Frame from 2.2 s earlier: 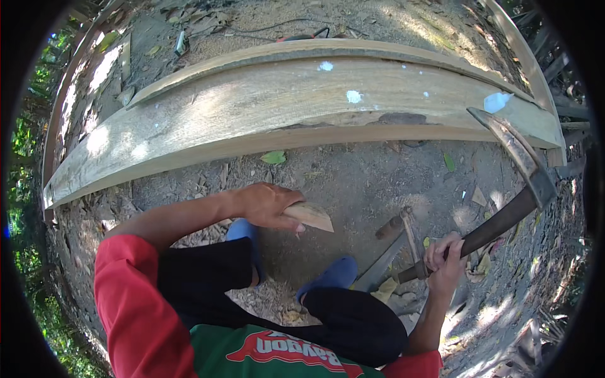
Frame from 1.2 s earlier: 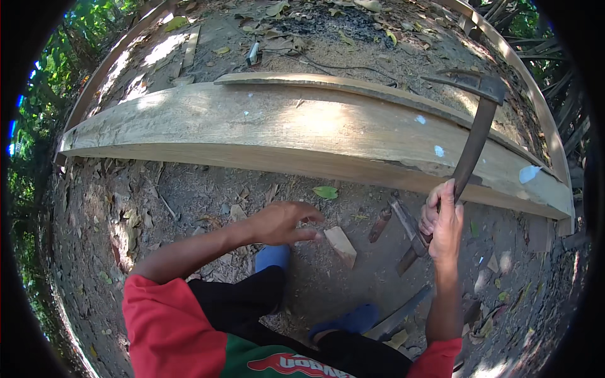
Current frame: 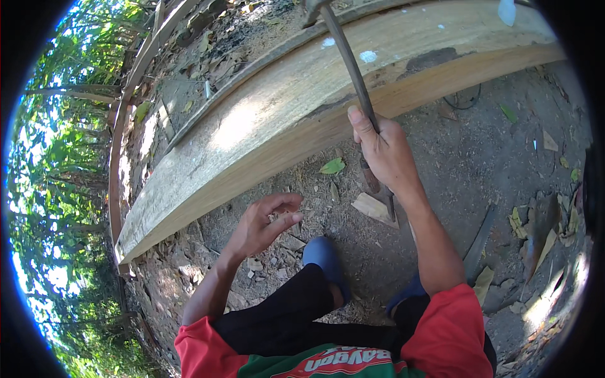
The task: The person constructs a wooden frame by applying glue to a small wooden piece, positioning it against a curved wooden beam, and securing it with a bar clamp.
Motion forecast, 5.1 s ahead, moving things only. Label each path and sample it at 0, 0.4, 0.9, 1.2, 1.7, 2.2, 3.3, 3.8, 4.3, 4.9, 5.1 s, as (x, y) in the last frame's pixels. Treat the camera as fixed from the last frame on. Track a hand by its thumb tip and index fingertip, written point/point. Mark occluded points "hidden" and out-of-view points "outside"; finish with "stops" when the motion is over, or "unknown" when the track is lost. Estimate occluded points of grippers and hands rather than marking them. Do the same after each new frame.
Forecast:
left hand: (299, 218)/(297, 201) (328, 193)/(328, 177) (352, 154)/(351, 152) (361, 140)/(368, 136) (363, 132)/(375, 133) (359, 130)/(368, 131) (365, 127)/(371, 125) (358, 130)/(366, 128) (357, 131)/(369, 132) (357, 133)/(371, 133) (359, 134)/(372, 136)
right hand: (352, 109)/(361, 145) (351, 108)/(361, 139) (355, 106)/(364, 136) (356, 105)/(368, 134) (355, 112)/(362, 137) (372, 119)/(365, 141) (379, 110)/(377, 142) (378, 107)/(375, 144) (380, 99)/(366, 134) stops

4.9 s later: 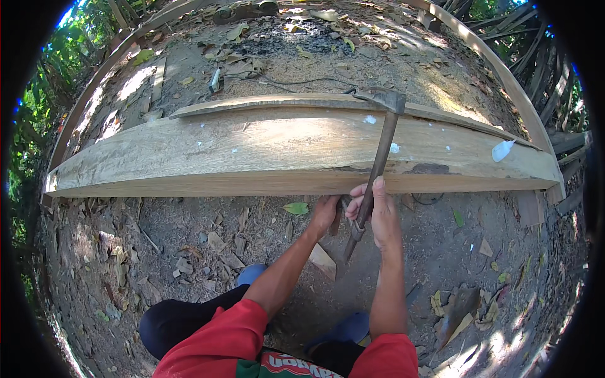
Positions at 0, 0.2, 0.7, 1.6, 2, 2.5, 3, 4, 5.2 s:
small thin wood chip: hidden hidden hidden hidden hidden hidden (237, 245) (227, 236) (341, 100)
left hand: (336, 190)/(345, 195) (336, 192)/(344, 198) (337, 191)/(344, 196) (342, 191)/(346, 192) (338, 190)/(342, 192) (318, 198)/(320, 204) (229, 229)/(227, 229) (221, 236)/(221, 226) (338, 111)/(321, 95)

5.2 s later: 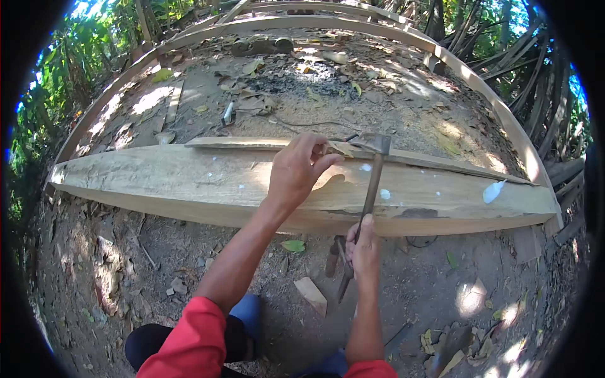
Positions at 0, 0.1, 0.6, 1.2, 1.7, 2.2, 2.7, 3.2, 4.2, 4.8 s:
small thin wood chip: (340, 148) (345, 144) (357, 147) (359, 149) (354, 146) stops
left hand: (337, 159)/(323, 143) (348, 155)/(331, 143) (351, 156)/(343, 142) (354, 153)/(350, 147) (351, 152)/(348, 143) (347, 151)/(349, 140) stops

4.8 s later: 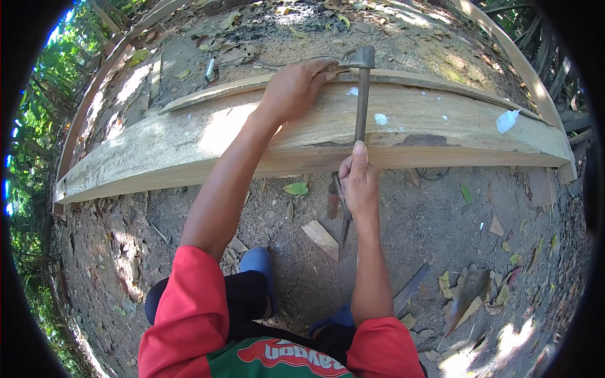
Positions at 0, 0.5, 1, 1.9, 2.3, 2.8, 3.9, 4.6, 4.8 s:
metal bar clamp: (360, 135) (353, 133) (360, 134) (368, 134) (367, 134) (362, 134) (285, 152) (286, 151) (291, 151)
pointed wooden wedge block: (321, 239) (321, 239) (321, 239) (321, 239) (321, 239) (321, 239) (320, 230) (398, 189) (375, 167)
left hand: (333, 76)/(332, 63) (317, 68)/(316, 52) (308, 225)/(309, 229) (340, 195)/(333, 182) (338, 206)/(335, 189) (344, 45)/(323, 24) (331, 15)/(343, 37) (332, 16)/(339, 35) (342, 24)/(340, 37)
right hand: (363, 145)/(346, 177) (355, 144)/(341, 176) (364, 144)/(351, 178) (374, 143)/(355, 176) (373, 143)/(354, 175) (365, 146)/(350, 177) (307, 244)/(320, 228) (395, 181)/(384, 170) (383, 162)/(375, 149)

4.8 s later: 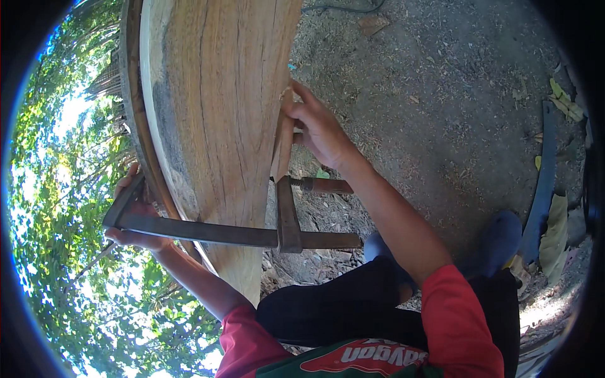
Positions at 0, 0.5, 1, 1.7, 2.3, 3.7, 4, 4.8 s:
pointed wooden wedge block: (283, 135) (309, 121) (353, 119) (331, 121) (273, 122) (266, 166) (264, 177) (272, 157)
right hand: (291, 104)/(289, 87) (306, 118)/(304, 111) (369, 117)/(358, 116) (335, 106)/(341, 97) (257, 114)/(258, 107) (256, 144)/(243, 149) (255, 157)/(251, 164) (272, 121)/(259, 128)

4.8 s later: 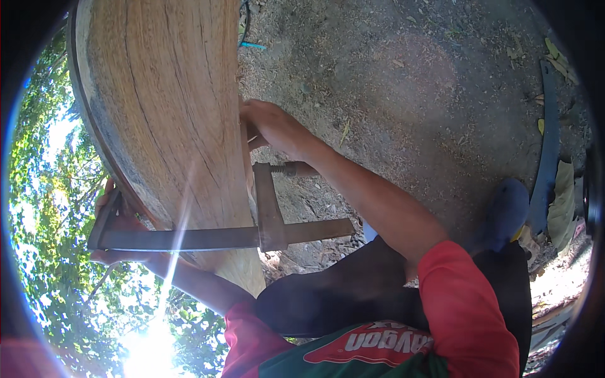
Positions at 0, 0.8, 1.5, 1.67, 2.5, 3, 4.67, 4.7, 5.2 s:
pointed wooden wedge block: (247, 146) (243, 152) (248, 164) (247, 159) (255, 160) (256, 157) (263, 148) (263, 148) (255, 154)
right hand: (242, 108)/(230, 118) (237, 144)/(227, 129) (244, 159)/(234, 138) (245, 161)/(234, 138) (248, 157)/(237, 146) (262, 160)/(252, 130) (298, 184)/(294, 142) (293, 183)/(289, 137) (245, 153)/(231, 150)

